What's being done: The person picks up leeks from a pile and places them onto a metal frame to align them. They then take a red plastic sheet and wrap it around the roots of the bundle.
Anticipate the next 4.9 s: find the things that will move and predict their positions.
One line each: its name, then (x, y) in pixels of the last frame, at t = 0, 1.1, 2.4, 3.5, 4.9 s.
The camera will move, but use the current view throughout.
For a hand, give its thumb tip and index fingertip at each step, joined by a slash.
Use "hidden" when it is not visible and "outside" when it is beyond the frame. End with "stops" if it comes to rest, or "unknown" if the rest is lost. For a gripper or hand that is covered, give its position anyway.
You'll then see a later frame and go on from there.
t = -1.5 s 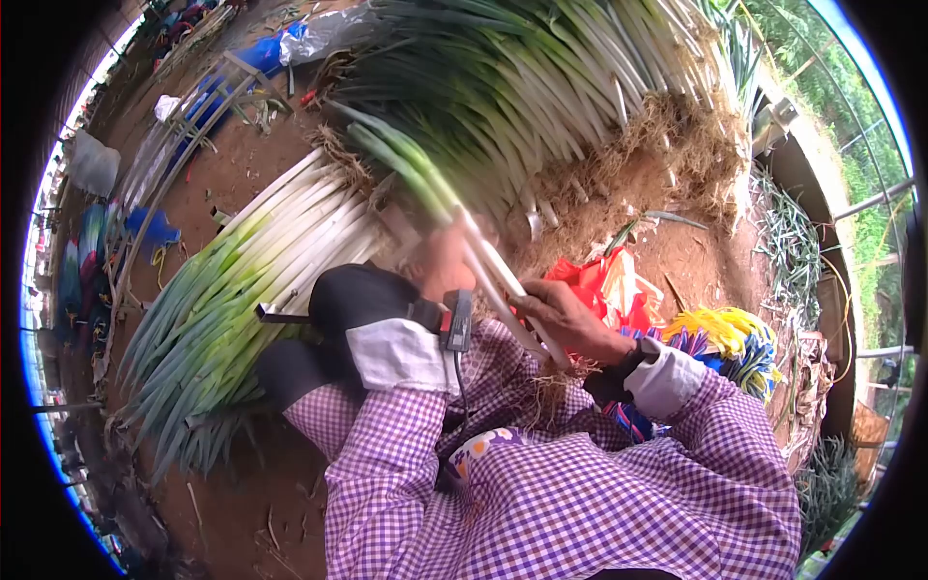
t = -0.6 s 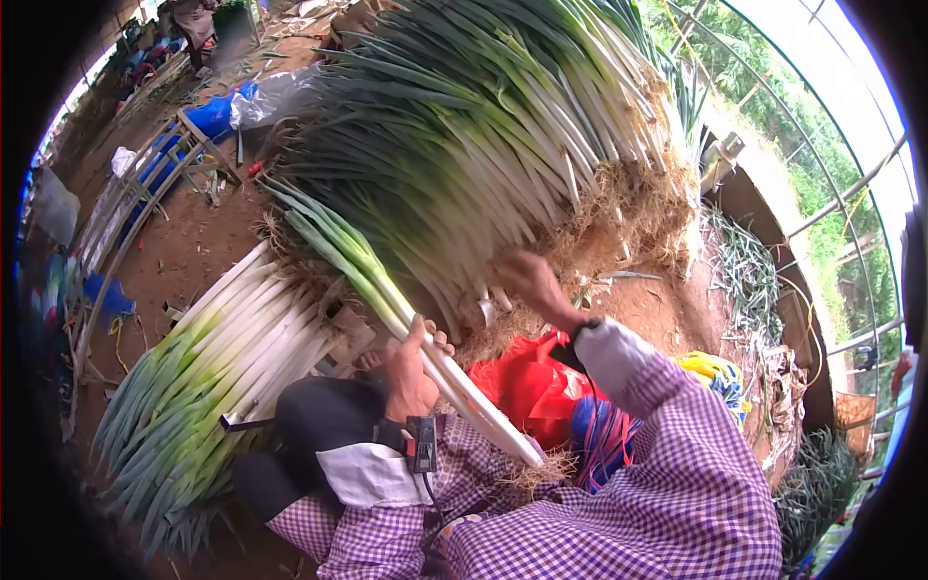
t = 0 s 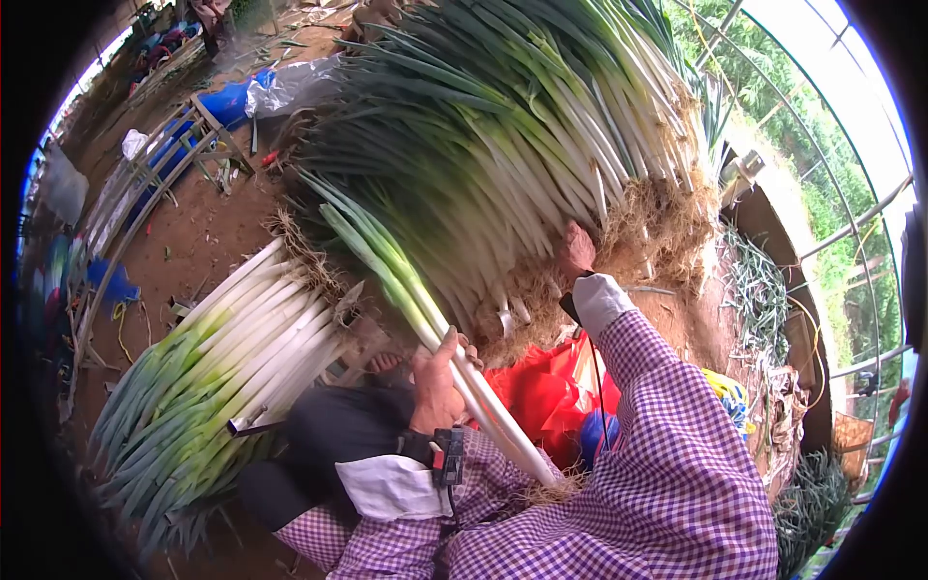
bunch of leeks: (423, 316) (461, 340) (445, 329) (455, 319) (219, 414)
left hand: (452, 327)/(453, 331) (475, 340)/(485, 338) (477, 345)/(476, 339) (474, 337)/(476, 318) (134, 490)/(135, 475)
right hand: (557, 237)/(564, 229) (528, 444)/(519, 437) (515, 456)/(504, 430) (554, 481)/(546, 467) (306, 359)/(298, 344)

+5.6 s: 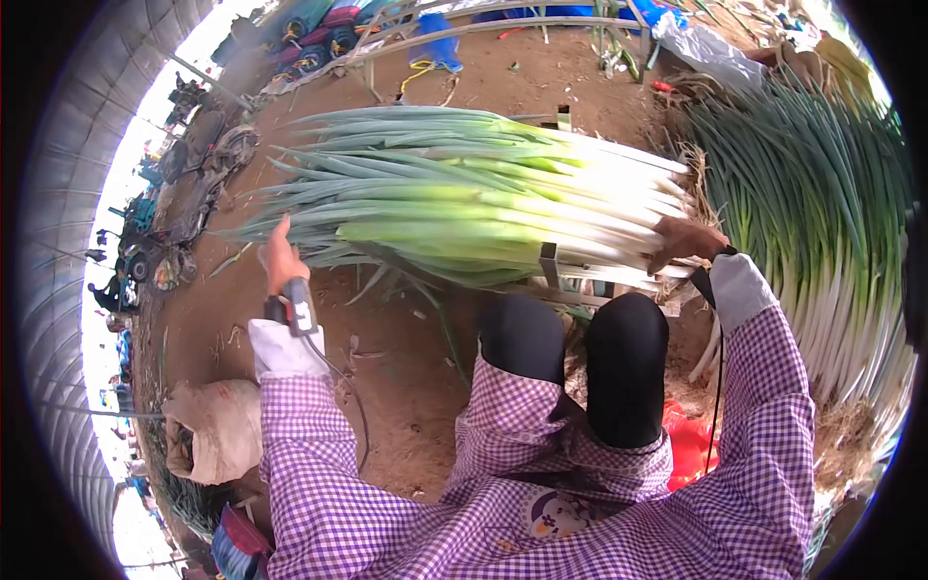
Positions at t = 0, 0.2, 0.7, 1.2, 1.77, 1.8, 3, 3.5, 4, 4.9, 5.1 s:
bunch of leeks: (486, 220) (485, 221) (510, 218) (521, 226) (540, 225) stops
left hand: (283, 217)/(275, 222) (358, 227)/(301, 207) (513, 207)/(499, 186) (511, 211)/(502, 193) (515, 211)/(505, 196) (516, 211)/(506, 196) (519, 213)/(516, 196) (514, 213)/(512, 197) stops
right hand: (653, 274)/(649, 253) (652, 275)/(651, 251) (652, 271)/(648, 245) (653, 263)/(651, 243) (630, 246)/(636, 225) (630, 246)/(635, 225) (635, 275)/(642, 230) (757, 307)/(773, 283) (848, 370)/(856, 365) stops

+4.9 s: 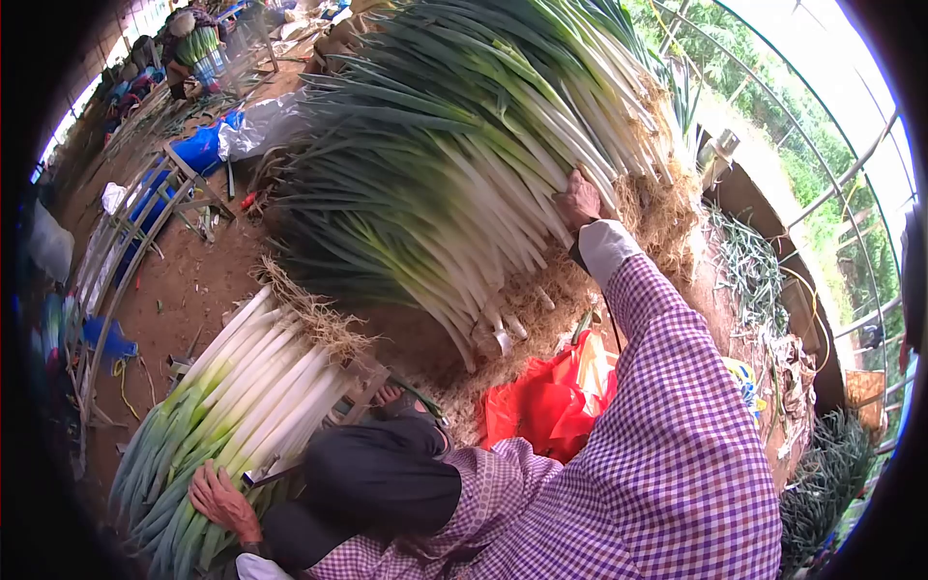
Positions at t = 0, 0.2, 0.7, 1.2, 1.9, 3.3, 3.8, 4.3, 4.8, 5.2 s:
pair of leeks: (551, 125) (552, 127) (536, 126) (498, 138) (498, 143) (77, 366) (194, 444) (187, 454) (182, 454) (188, 446)
left hand: (219, 472)/(205, 463) (218, 472)/(205, 463) (219, 473)/(205, 465) (218, 472)/(205, 465) (219, 471)/(204, 464) (221, 474)/(204, 467) (226, 473)/(206, 463) (224, 484)/(201, 469) (215, 488)/(197, 475) (180, 497)/(178, 502)
right hand: (560, 193)/(570, 180) (562, 191)/(570, 178) (547, 203)/(567, 185) (522, 216)/(541, 202) (514, 211)/(527, 187) (138, 454)/(122, 409) (257, 400)/(236, 381) (250, 403)/(237, 388) (249, 408)/(237, 394) (273, 378)/(263, 362)

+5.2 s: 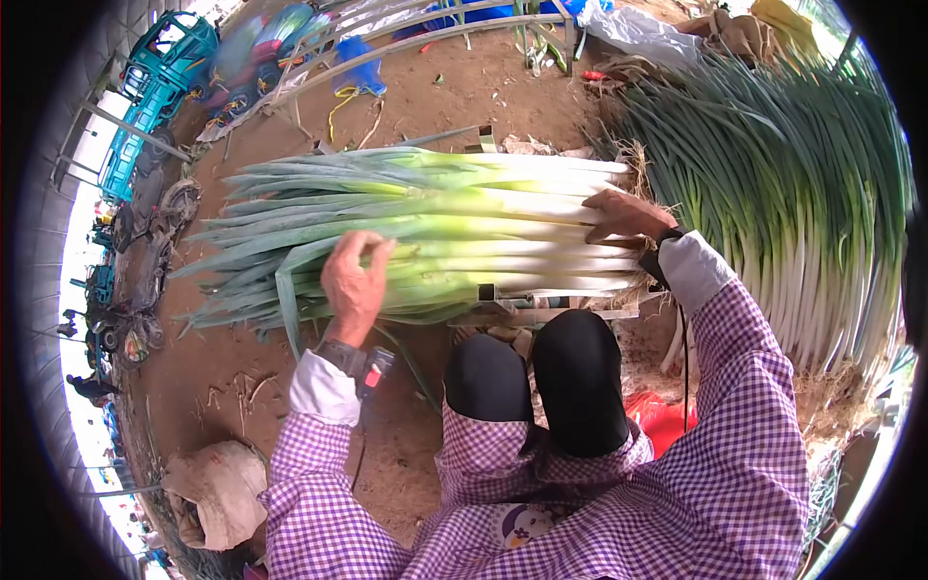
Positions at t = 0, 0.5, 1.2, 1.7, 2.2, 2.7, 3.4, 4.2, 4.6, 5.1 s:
pair of leeks: (457, 213) (447, 212) (449, 210) (464, 213) (481, 203) (477, 196) (452, 205) (453, 215) (449, 205) (445, 208)
left hand: (387, 243)/(377, 245) (295, 239)/(278, 237) (293, 252)/(292, 214) (384, 225)/(380, 198) (383, 223)/(382, 196) (382, 229)/(383, 194) (416, 211)/(420, 183) (421, 225)/(418, 209) (408, 194)/(402, 167) (387, 199)/(369, 196)
right hand: (592, 240)/(584, 218) (592, 244)/(586, 212) (591, 243)/(583, 211) (589, 239)/(587, 207) (542, 219)/(553, 205) (558, 210)/(557, 198) (561, 216)/(559, 211) (573, 228)/(563, 212) stops

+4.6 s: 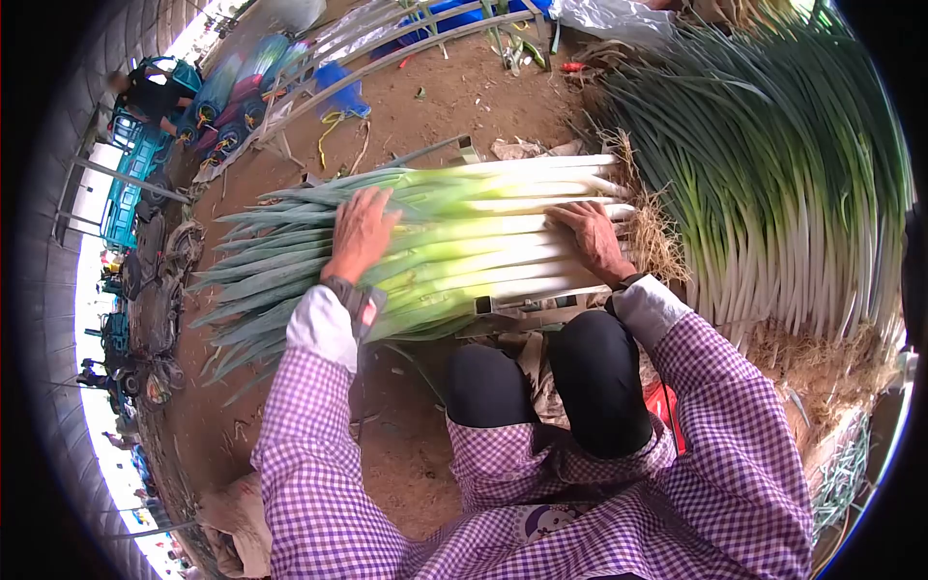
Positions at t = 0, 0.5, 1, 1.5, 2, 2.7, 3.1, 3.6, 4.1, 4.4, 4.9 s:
pair of leeks: (442, 219) (440, 223) (464, 208) stops
single leek: hidden hidden hidden hidden hidden hidden (802, 220) (825, 234) (831, 227) (815, 221) (729, 145)
left hand: (395, 217)/(386, 191) (376, 225)/(360, 223) (409, 230)/(395, 205) (432, 242)/(421, 218) (434, 246)/(422, 223) (434, 242)/(421, 220) (430, 242)/(420, 219) (428, 242)/(418, 219) (428, 242)/(416, 220) (431, 241)/(419, 219) (438, 244)/(423, 220)
right hand: (565, 229)/(550, 210) (564, 228)/(551, 212) (560, 224)/(550, 210) (581, 219)/(571, 206) (593, 233)/(590, 220) (706, 247)/(718, 230) (796, 267)/(810, 263) (818, 283)/(828, 277) (825, 285)/(830, 290) (801, 278)/(802, 267) (763, 296)/(748, 249)

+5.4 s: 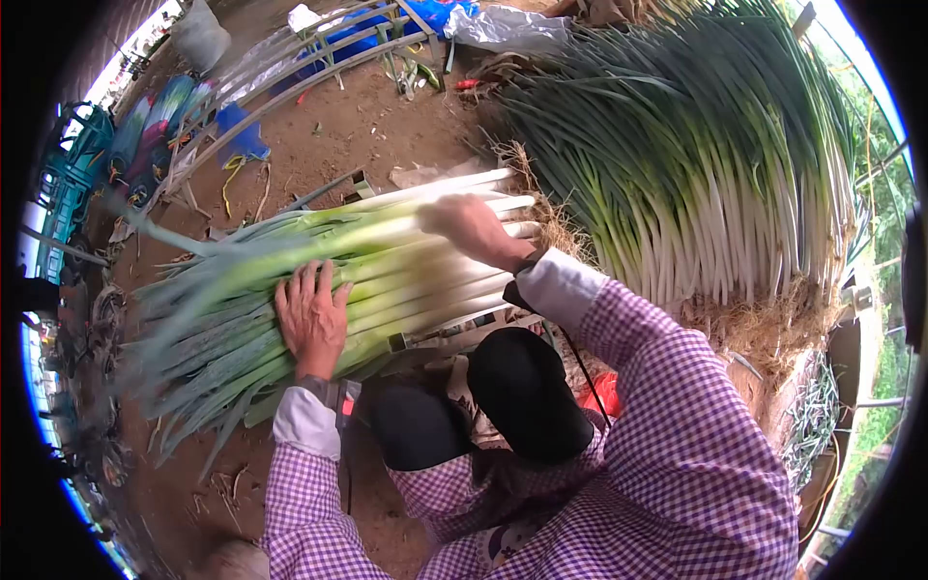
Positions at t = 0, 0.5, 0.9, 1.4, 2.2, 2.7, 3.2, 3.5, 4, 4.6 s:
single leek: (355, 239) (363, 247) (348, 249) (345, 254) (400, 239) stops
small handful of leeks: hidden hidden hidden hidden (740, 181) (740, 181) (742, 173) (753, 172) (736, 156) (735, 133)
left hand: (345, 287)/(325, 264) (345, 287)/(328, 261) (345, 288)/(325, 266) (339, 270)/(313, 238) (319, 267)/(303, 256) stops
right hand: (428, 229)/(419, 214) (431, 243)/(422, 226) (432, 236)/(427, 231) (434, 238)/(428, 235) (544, 225)/(544, 197) (731, 236)/(739, 228) (727, 231)/(737, 222) (731, 223)/(742, 209) (715, 200)/(717, 193) (712, 178)/(716, 182)

